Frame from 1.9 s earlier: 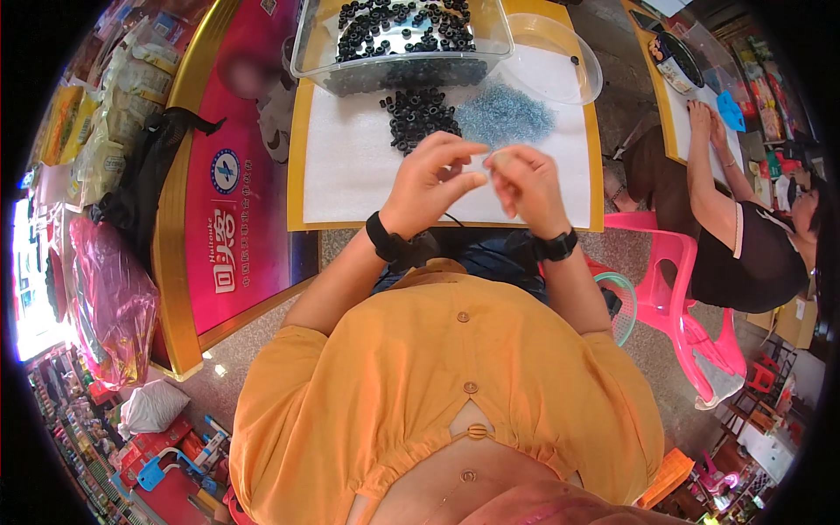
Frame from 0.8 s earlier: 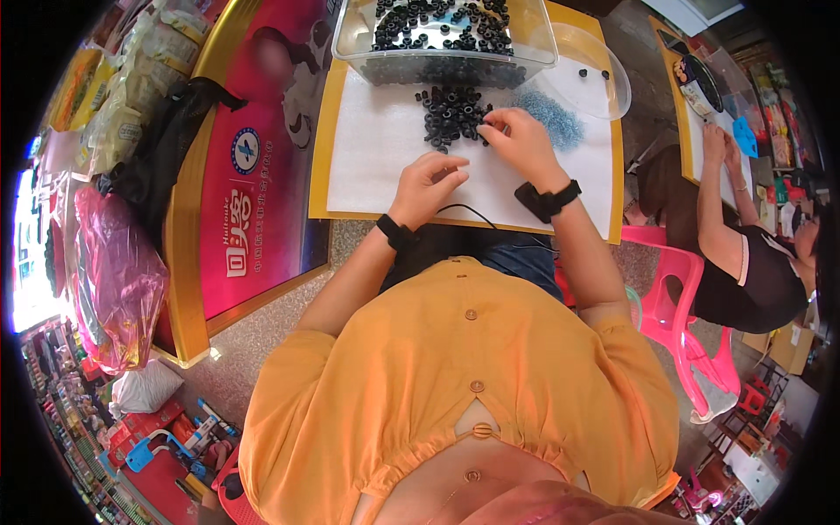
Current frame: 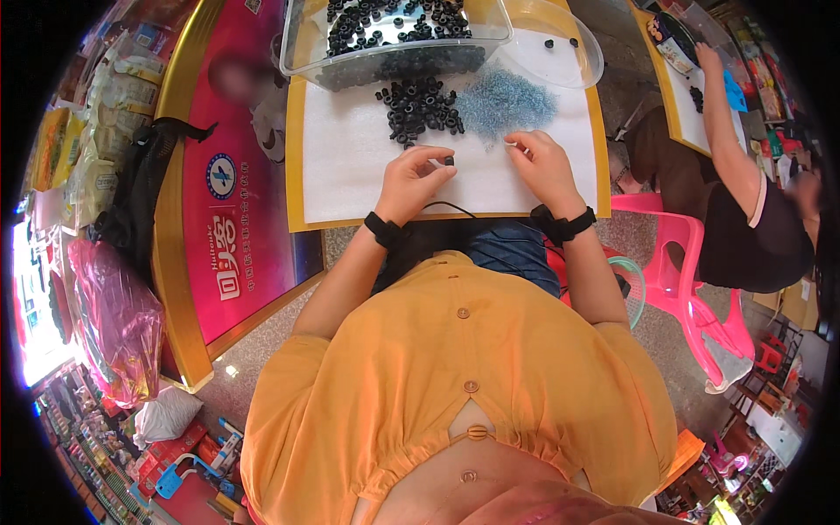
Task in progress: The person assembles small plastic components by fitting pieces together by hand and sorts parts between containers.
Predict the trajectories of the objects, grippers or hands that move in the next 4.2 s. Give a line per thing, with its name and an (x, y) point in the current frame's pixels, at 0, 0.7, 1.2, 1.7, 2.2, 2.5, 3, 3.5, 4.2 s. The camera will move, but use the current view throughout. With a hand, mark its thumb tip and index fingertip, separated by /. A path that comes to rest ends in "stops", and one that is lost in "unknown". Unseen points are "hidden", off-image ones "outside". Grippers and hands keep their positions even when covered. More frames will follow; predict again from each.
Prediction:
black plastic cap: (449, 161) (452, 161) (461, 163) (454, 170) (448, 164) (448, 163) (446, 163) (476, 174) (431, 158)
small black plastic ring: hidden hidden hidden hidden (457, 129) (458, 129) (503, 147) (488, 170) hidden
tiny translucent blue insert: (508, 143) (497, 135) (467, 163) (457, 170) (449, 164) (450, 163) hidden hidden hidden
left hand: (451, 170)/(451, 155) (453, 171)/(453, 156) (465, 176)/(464, 159) (461, 176)/(464, 158) (450, 173)/(450, 156) (450, 173)/(450, 157) (447, 173)/(447, 156) (475, 188)/(478, 163) (433, 170)/(431, 150)
right hand: (512, 148)/(509, 141) (500, 137)/(498, 136) (474, 162)/(472, 159) (464, 167)/(468, 164) (461, 133)/(463, 127) (465, 129)/(462, 128) (517, 146)/(504, 134) (521, 170)/(516, 153) (484, 197)/(479, 191)

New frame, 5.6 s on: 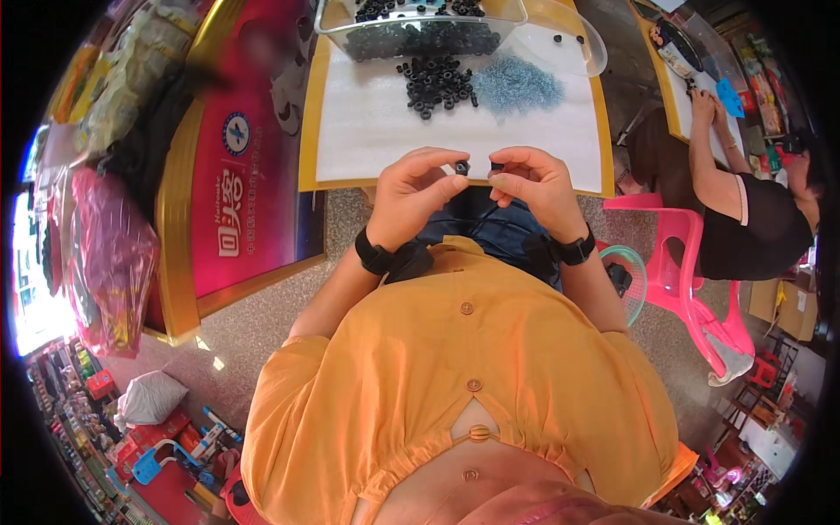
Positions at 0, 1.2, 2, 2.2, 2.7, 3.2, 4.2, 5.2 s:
black plastic cap: (461, 168) (481, 125) (494, 130) (499, 133) stops
small black plastic ring: (496, 167) (523, 111) (519, 123) (513, 125) (513, 126) (516, 126) (545, 130) (524, 134)
left hand: (461, 182)/(464, 158) (483, 138)/(486, 118) (492, 143)/(496, 121) (495, 147)/(499, 123) (496, 147)/(501, 124) (496, 151)/(503, 128) (502, 150)/(504, 131) (502, 146)/(503, 125)
right hand: (498, 176)/(491, 161) (530, 111)/(518, 101) (524, 132)/(517, 113) (519, 133)/(513, 116) (516, 133)/(510, 114) (518, 133)/(512, 115) (547, 135)/(543, 119) (529, 141)/(525, 126)

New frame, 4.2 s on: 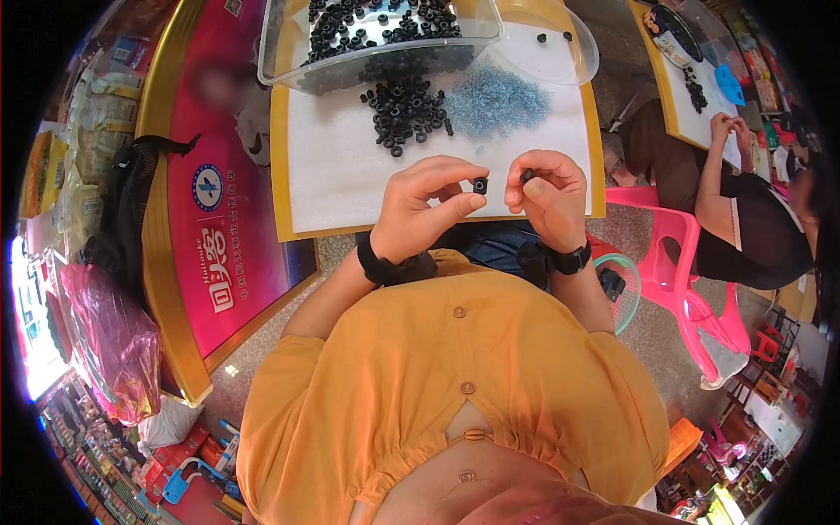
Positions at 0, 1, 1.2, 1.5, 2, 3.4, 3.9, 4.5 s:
black plastic cap: (479, 185) (478, 179) (479, 178) (478, 178) (481, 181) (491, 191) (495, 186) (504, 182)
small black plastic ring: (526, 176) (503, 179) (493, 178) (490, 179) (491, 181) (495, 191) (499, 186) (507, 182)
left hand: (478, 200)/(481, 177) (478, 194)/(479, 168) (477, 191)/(480, 168) (477, 191)/(480, 168) (481, 194)/(484, 172) (489, 206)/(500, 180) (496, 199)/(504, 175) (504, 193)/(512, 169)
right hand: (528, 182)/(523, 161) (508, 187)/(504, 169) (496, 188)/(495, 169) (492, 190)/(491, 171) (495, 189)/(492, 172) (501, 185)/(487, 189) (506, 178)/(487, 183) (512, 172)/(495, 180)

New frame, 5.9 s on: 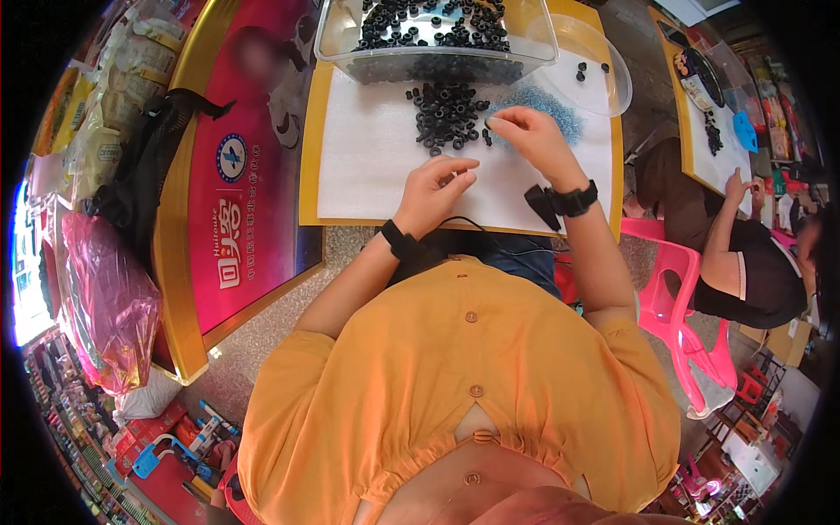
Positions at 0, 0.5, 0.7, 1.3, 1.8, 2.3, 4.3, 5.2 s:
black plastic cap: (488, 122) (498, 168) (486, 177) (486, 172) (497, 177) (496, 172) (481, 184) (477, 186)
tiny translucent blue insert: hidden hidden hidden hidden hidden (527, 160) (488, 179) (478, 186)
left hand: (474, 181)/(476, 169) (495, 181)/(501, 155) (486, 190)/(490, 167) (488, 184)/(491, 163) (500, 187)/(497, 168) (495, 186)/(498, 167) (482, 195)/(484, 179) (478, 199)/(481, 181)
right hand: (495, 122)/(498, 123) (511, 166)/(496, 174) (504, 178)/(490, 186) (535, 159)/(534, 153) (537, 163)/(537, 159) (534, 168)/(531, 162) (504, 187)/(498, 179) (519, 149)/(512, 143)

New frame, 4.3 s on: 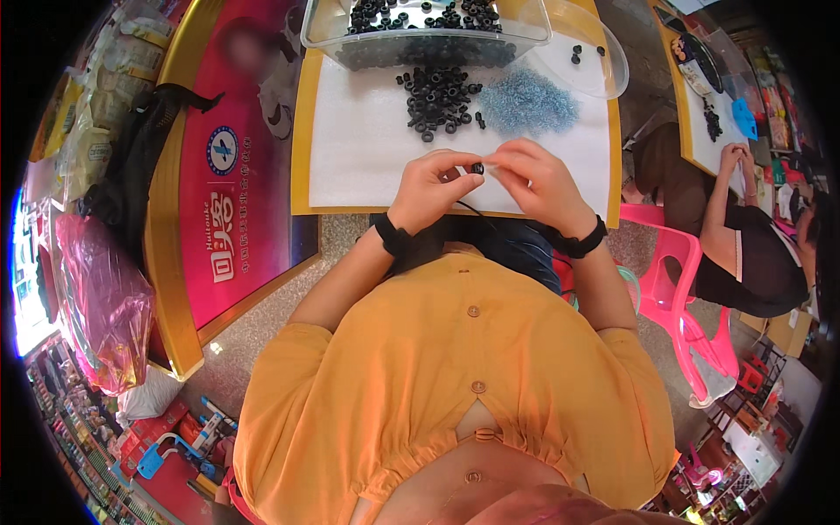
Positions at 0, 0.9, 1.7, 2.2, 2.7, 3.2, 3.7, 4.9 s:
black plastic cap: (476, 168) (473, 170) (504, 171) (513, 180) (511, 180) (513, 179) (520, 176) (520, 184)
small black plastic ring: (482, 125) hidden (538, 169) (524, 176) (523, 175) (524, 178) (530, 175) (538, 184)
left hand: (478, 179)/(479, 163) (474, 183)/(477, 165) (501, 188)/(507, 164) (510, 195)/(516, 170) (504, 196)/(514, 169) (506, 196)/(515, 170) (516, 190)/(523, 167) (515, 200)/(523, 175)
right hand: (500, 170)/(494, 163) (515, 131)/(508, 125) (536, 184)/(543, 162) (524, 188)/(525, 168) (525, 186)/(526, 165) (525, 191)/(524, 167) (532, 188)/(531, 164) (545, 191)/(540, 176)

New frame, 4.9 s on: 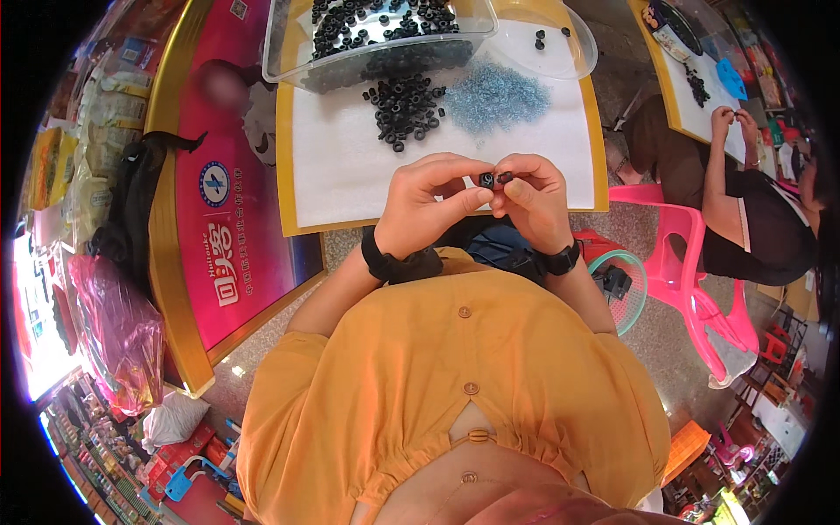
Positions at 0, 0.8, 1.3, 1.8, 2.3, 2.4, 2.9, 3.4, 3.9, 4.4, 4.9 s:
black plastic cap: (486, 180) (473, 180) (480, 183) (486, 191) (481, 188) (483, 185) (496, 191) (488, 177) (516, 109) (542, 41) (542, 41)
small black plastic ring: (505, 177) (488, 177) (488, 182) (492, 189) (485, 186) (487, 183) (498, 189) (489, 175) hidden hidden hidden
left hand: (483, 197)/(488, 170) (477, 190)/(478, 167) (478, 192)/(486, 167) (483, 201)/(495, 173) (483, 199)/(494, 174) (485, 199)/(493, 174) (496, 201)/(507, 175) (494, 192)/(502, 166) (444, 170)/(445, 163) (447, 176)/(448, 169) (446, 176)/(449, 169)
right hand: (512, 183)/(505, 168) (493, 190)/(491, 172) (499, 184)/(490, 166) (497, 184)/(485, 188) (495, 179)/(486, 189) (495, 173)/(486, 184) (510, 183)/(486, 181) (501, 165)/(483, 174) (559, 72)/(559, 79) (533, 72)/(532, 68) (444, 123)/(444, 114)

